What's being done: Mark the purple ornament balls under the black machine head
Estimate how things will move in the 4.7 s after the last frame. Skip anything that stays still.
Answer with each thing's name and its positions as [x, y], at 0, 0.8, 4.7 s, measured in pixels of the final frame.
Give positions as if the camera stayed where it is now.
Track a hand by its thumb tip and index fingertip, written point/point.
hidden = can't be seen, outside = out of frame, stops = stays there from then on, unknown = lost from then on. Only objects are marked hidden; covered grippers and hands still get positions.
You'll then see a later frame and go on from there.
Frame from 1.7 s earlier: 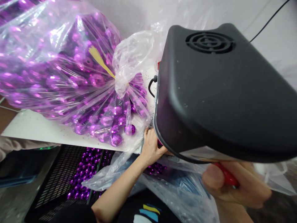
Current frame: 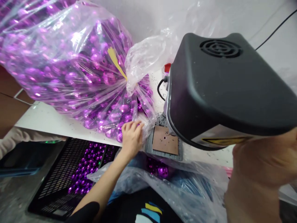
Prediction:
purple ornament ball: [138, 128] [152, 132] [168, 164]
left hand: [144, 134]/[147, 127] [147, 125]/[155, 126] [162, 151]/[160, 134]
right hand: [275, 111]/[247, 116] [267, 108]/[247, 116] [276, 113]/[246, 118]

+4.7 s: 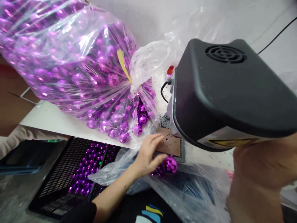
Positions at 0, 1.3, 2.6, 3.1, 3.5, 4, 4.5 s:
purple ornament ball: [137, 130] [165, 137] [170, 139] [170, 139] [170, 139] [170, 178] hidden
purple ornament ball: hidden [139, 125] [139, 125] [139, 125] [139, 125] [139, 125] [146, 127]
left hand: [164, 152]/[163, 135] [169, 142]/[167, 131] [175, 144]/[174, 134] [174, 144]/[172, 132] [174, 145]/[172, 133] [150, 139]/[152, 128] [145, 126]/[146, 119]
right hand: [280, 116]/[250, 121] [264, 87]/[247, 103] unknown

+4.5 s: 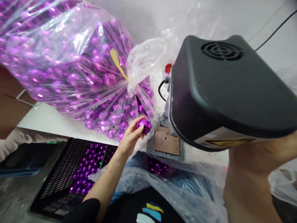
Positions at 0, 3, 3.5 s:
purple ornament ball: [144, 126] [147, 138] [163, 137]
left hand: [143, 126]/[144, 118] [150, 143]/[149, 126] [166, 141]/[163, 131]
right hand: [272, 103]/[248, 103] [264, 88]/[246, 95] [263, 85]/[245, 95]

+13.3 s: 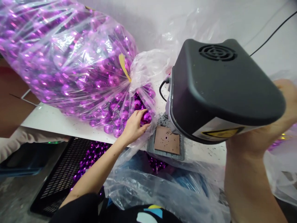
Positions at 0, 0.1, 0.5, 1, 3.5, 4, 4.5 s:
purple ornament ball: [146, 118] [147, 123] [158, 135] [168, 137] [169, 137] [166, 151] hidden
left hand: [149, 124]/[149, 112] [148, 127]/[149, 114] [160, 134]/[160, 129] [170, 141]/[170, 131] [175, 141]/[174, 132] [172, 159]/[171, 144] [141, 131]/[141, 122]
right hand: [260, 88]/[239, 94] [263, 86]/[239, 93] [278, 93]/[241, 92] [264, 87]/[242, 94] unknown

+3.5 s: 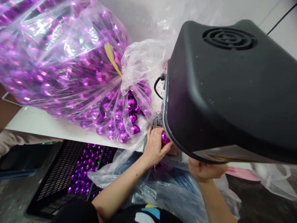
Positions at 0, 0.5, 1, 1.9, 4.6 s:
purple ornament ball: [166, 138] [162, 153] hidden hidden hidden
purple ornament ball: [135, 129] [135, 129] [135, 129] [153, 136] [159, 160]
left hand: [172, 143]/[170, 132] [169, 162]/[167, 146] [136, 132]/[136, 122] [156, 137]/[154, 130] [163, 169]/[167, 148]

